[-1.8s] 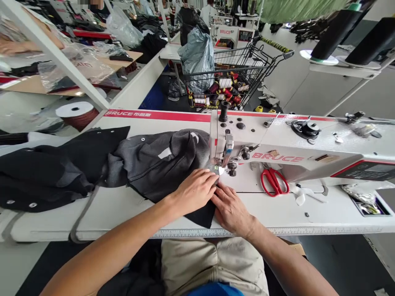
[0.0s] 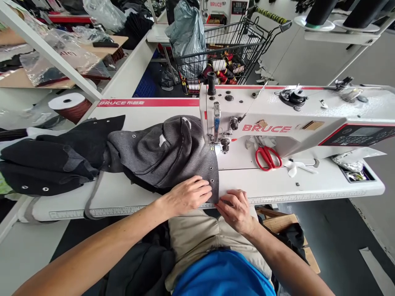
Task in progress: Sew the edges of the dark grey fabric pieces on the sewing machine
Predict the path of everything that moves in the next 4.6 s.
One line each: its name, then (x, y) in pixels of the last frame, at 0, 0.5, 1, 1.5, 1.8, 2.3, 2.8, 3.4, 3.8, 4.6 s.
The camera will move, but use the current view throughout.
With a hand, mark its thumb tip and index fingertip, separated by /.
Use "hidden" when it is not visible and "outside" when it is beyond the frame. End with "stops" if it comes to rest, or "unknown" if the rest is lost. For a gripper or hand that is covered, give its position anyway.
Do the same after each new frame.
dark grey fabric hood with eyelets: (168, 156) (170, 155) (168, 154) (166, 152) (164, 153) (164, 138) (165, 136) (165, 136) (165, 135) (165, 128)
left hand: (206, 195)/(211, 195) (202, 185)/(207, 187) (204, 184)/(207, 182) (206, 184)/(209, 182) (204, 181)/(208, 180) (205, 164)/(207, 163) (205, 169)/(209, 172) (206, 171)/(210, 173) (205, 169)/(209, 170) (203, 155)/(210, 154)
right hand: (219, 206)/(217, 205) (214, 204)/(211, 197) (216, 201)/(211, 201) (217, 199)/(214, 203) (214, 198)/(213, 201) (211, 177)/(211, 181) (217, 181)/(213, 179) (219, 177)/(213, 174) (216, 174)/(214, 174) (214, 162)/(213, 159)

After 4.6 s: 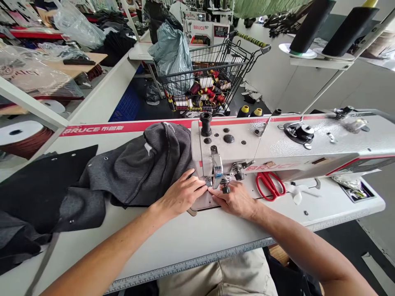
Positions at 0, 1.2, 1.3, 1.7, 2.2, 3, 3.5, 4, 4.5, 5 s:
dark grey fabric hood with eyelets: (151, 164) (146, 163) (147, 162) (144, 165) hidden hidden outside outside outside outside
left hand: (200, 191)/(208, 189) (196, 182)/(202, 184) (197, 184)/(203, 185) (184, 182)/(195, 178) unknown
right hand: (213, 197)/(211, 193) (219, 194)/(214, 189) (219, 194)/(214, 189) (218, 197)/(211, 193) outside/(94, 279) unknown

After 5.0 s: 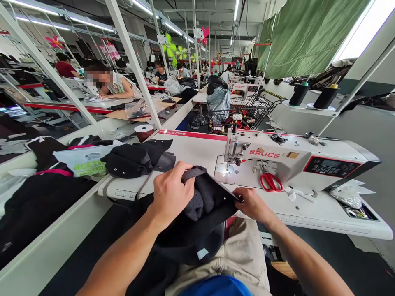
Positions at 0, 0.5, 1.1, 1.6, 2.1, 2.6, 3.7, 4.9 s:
dark grey fabric hood with eyelets: (201, 214) (205, 208) (214, 212) (199, 195) (224, 203) (219, 201) (219, 197) (219, 193)
left hand: (190, 171)/(193, 169) (176, 165)/(171, 172) (219, 183)/(219, 188) (196, 170)/(191, 174) (226, 177)/(222, 176) (230, 174)/(225, 175) (221, 171)/(224, 171) (219, 166)/(220, 170)
right hand: (239, 203)/(233, 203) (248, 169)/(247, 175) (222, 173)/(218, 178) (221, 211)/(222, 207) (245, 182)/(243, 178) (229, 182)/(222, 182) (226, 187)/(225, 175) (226, 181)/(225, 170)

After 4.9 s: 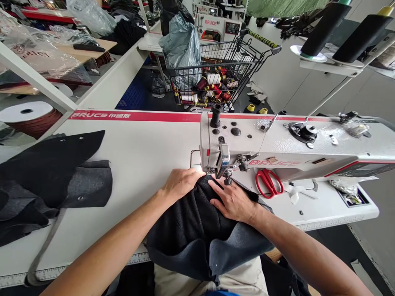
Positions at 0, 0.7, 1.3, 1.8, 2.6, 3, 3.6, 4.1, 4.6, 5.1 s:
dark grey fabric hood with eyelets: (204, 226) (204, 227) (205, 233) (206, 233) (191, 241) (207, 245) (204, 234) (202, 227) (205, 221) (205, 223)
left hand: (198, 175)/(201, 177) (198, 174)/(201, 175) (193, 189)/(196, 176) (190, 271)/(189, 252) (123, 272)/(122, 256) (230, 221)/(223, 197) (208, 232)/(214, 211) (205, 223)/(211, 204) (205, 208)/(210, 191) (205, 197)/(208, 181)
right hand: (211, 202)/(209, 182) (212, 199)/(208, 180) (223, 210)/(211, 199) (223, 208)/(209, 192) (220, 225)/(210, 206) (216, 232)/(207, 209) (220, 230)/(214, 207) (218, 222)/(211, 198) (216, 206)/(215, 182) (213, 194)/(213, 179)

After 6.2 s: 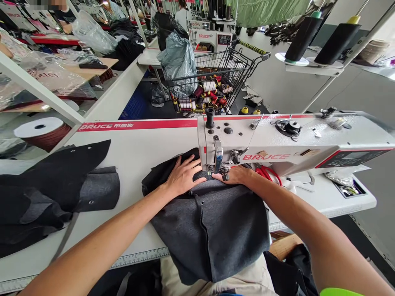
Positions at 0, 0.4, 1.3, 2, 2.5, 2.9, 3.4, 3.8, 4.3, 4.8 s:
dark grey fabric hood with eyelets: (207, 212) (210, 214) (217, 225) (214, 218) (214, 219) (212, 216) (210, 212) (210, 206) (209, 201) (211, 203)
left hand: (205, 179)/(204, 171) (204, 182)/(206, 173) (213, 212)/(215, 192) (216, 217)/(218, 201) (211, 223)/(214, 199) (209, 218)/(212, 195) (210, 204)/(210, 185) (209, 196)/(209, 178) (208, 191)/(208, 175) (210, 223)/(215, 220)

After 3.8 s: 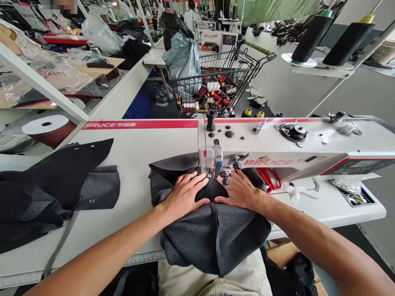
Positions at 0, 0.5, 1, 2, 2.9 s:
dark grey fabric hood with eyelets: (210, 210) (209, 205) (210, 207) (212, 205) (212, 202)
left hand: (209, 200)/(209, 181) (208, 194)/(208, 178) (209, 229)/(214, 225) (202, 207)/(205, 210) (209, 206)/(212, 206)
right hand: (214, 201)/(216, 178) (215, 193)/(221, 180) (226, 223)/(220, 223) (221, 211)/(220, 211) (222, 207)/(220, 206)

